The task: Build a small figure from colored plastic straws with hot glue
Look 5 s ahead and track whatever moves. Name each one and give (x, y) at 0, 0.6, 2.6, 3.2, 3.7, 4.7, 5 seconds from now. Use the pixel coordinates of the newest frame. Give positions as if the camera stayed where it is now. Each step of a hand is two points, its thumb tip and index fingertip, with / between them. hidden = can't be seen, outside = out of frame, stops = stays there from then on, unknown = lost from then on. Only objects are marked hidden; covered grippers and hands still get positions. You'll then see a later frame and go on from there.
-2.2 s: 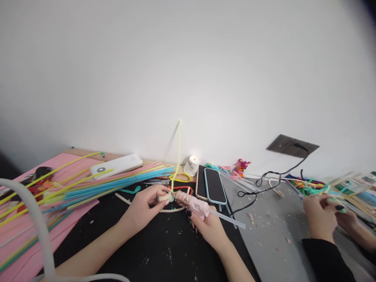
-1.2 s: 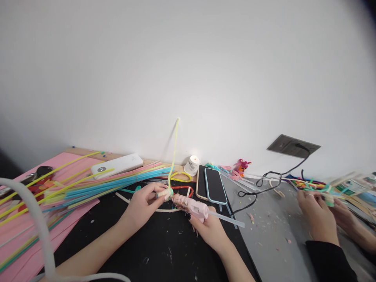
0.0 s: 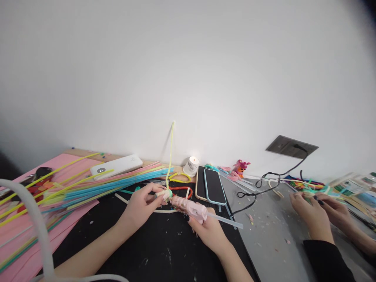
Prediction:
pink hot glue gun: (194, 208) (196, 207) (211, 200) (243, 209) (240, 207) (246, 211) (246, 211)
cream and green coiled figure with yellow stem: (166, 194) (167, 197) (169, 200) (166, 195) (166, 195) (172, 209) (172, 210)
left hand: (165, 194)/(163, 195) (167, 198)/(165, 199) (168, 201)/(166, 203) (167, 193)/(162, 196) (168, 192)/(163, 195) (172, 199)/(171, 203) (170, 200)/(170, 203)
right hand: (189, 217)/(188, 221) (191, 216)/(194, 221) (205, 206)/(202, 199) (248, 215)/(245, 211) (255, 218)/(246, 204) (195, 192)/(194, 200) (188, 192)/(182, 200)

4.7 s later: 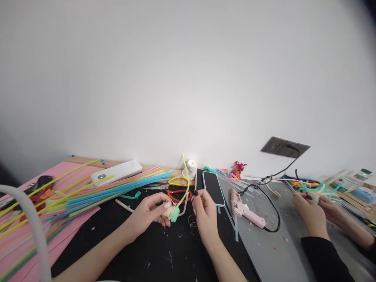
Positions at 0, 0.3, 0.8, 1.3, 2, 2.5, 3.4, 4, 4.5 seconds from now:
cream and green coiled figure with yellow stem: (172, 212) (172, 213) (173, 216) (173, 215) (174, 219) (172, 210) (167, 203) stops
left hand: (172, 202)/(171, 206) (170, 202)/(170, 206) (173, 228)/(173, 210) (174, 224)/(172, 210) (172, 225)/(173, 215) (168, 215)/(174, 211) (167, 205)/(166, 203) (167, 203)/(163, 202) (167, 203)/(162, 201)
right hand: (194, 194)/(193, 202) (187, 194)/(182, 203) (188, 195)/(185, 201) (189, 195)/(186, 201) (189, 195)/(185, 201) (188, 199)/(181, 200) (179, 209)/(176, 213) (176, 209)/(172, 213) unknown

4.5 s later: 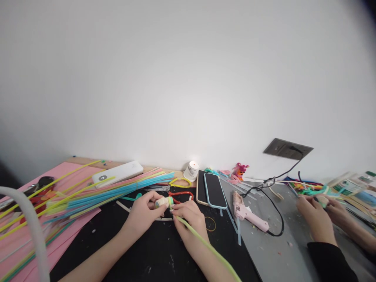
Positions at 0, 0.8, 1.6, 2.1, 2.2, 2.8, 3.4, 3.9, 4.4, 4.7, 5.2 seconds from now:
cream and green coiled figure with yellow stem: (166, 203) (166, 200) (168, 199) (169, 200) (169, 199) (170, 200) (171, 206) (172, 213) (172, 219) (172, 220) (172, 227)
left hand: (168, 205)/(163, 203) (170, 202)/(166, 200) (170, 200)/(166, 200) (169, 199)/(166, 200) (169, 199)/(167, 198) (166, 200)/(167, 197) (167, 204)/(170, 200) (168, 210)/(172, 208) (170, 215)/(172, 215) (171, 217)/(170, 218) (171, 226)/(169, 223)

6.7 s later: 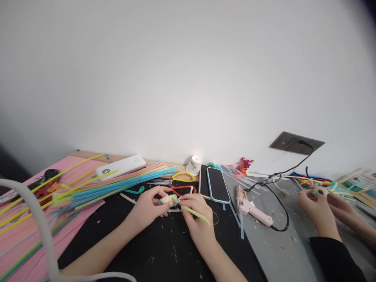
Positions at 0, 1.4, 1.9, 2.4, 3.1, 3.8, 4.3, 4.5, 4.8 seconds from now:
cream and green coiled figure with yellow stem: (170, 201) (172, 194) (172, 191) (174, 196) (178, 213) (174, 201) (172, 196) stops
left hand: (174, 201)/(166, 202) (171, 192)/(170, 192) (168, 190)/(167, 188) (169, 195)/(173, 193) (173, 215)/(178, 213) (173, 202)/(174, 202) (169, 201)/(171, 201) stops
right hand: (184, 204)/(178, 206) (182, 206)/(175, 205) (181, 203)/(182, 206) (183, 201)/(184, 203) (188, 200)/(184, 202) (188, 202)/(185, 207) (188, 202)/(186, 207) (187, 203)/(183, 208) (185, 204)/(181, 208)

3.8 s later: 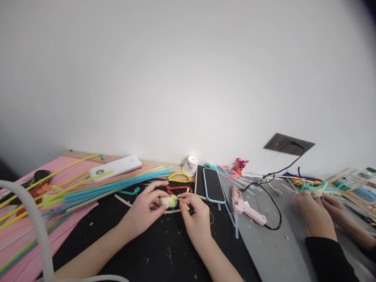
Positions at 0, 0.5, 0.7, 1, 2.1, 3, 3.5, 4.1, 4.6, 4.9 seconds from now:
cream and green coiled figure with yellow stem: (170, 201) (168, 196) (167, 194) (167, 194) (171, 201) (166, 190) (166, 193) (165, 191) (168, 194) (170, 196)
left hand: (168, 202)/(169, 203) (164, 201)/(167, 201) (163, 200)/(165, 199) (163, 200)/(165, 201) (166, 206)/(169, 208) (159, 184)/(162, 185) (166, 192)/(165, 187) (159, 184)/(164, 188) (164, 188)/(167, 188) (168, 198)/(166, 195)
right hand: (184, 202)/(180, 207) (184, 202)/(181, 208) (182, 203)/(178, 208) (181, 204)/(176, 208) (182, 198)/(181, 210) (177, 205)/(181, 206) (183, 196)/(183, 202) (188, 199)/(183, 190) (173, 211)/(172, 199) (176, 208)/(173, 207)

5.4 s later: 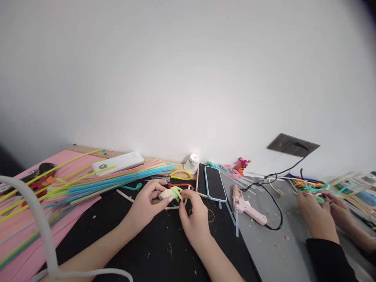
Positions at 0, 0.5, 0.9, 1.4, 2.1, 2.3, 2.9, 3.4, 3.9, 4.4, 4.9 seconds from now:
cream and green coiled figure with yellow stem: (172, 193) (169, 194) (168, 196) (167, 199) (170, 201) (170, 200) (170, 201) (170, 198) (168, 189) (154, 174) (156, 175)
left hand: (172, 197)/(164, 195) (169, 196)/(167, 191) (169, 198)/(174, 194) (166, 201)/(172, 198) (166, 202)/(174, 202) (166, 202)/(175, 198) (165, 203)/(174, 198) (169, 201)/(174, 195) (167, 193)/(168, 185) (154, 175)/(153, 174) (153, 176)/(154, 172)
right hand: (184, 201)/(180, 196) (182, 202)/(175, 200) (181, 203)/(173, 201) (180, 204)/(170, 200) (182, 202)/(175, 203) (182, 203)/(175, 203) (183, 204)/(176, 203) (183, 202)/(178, 200) (193, 190)/(191, 180) (198, 170)/(197, 164) (185, 188)/(177, 178)

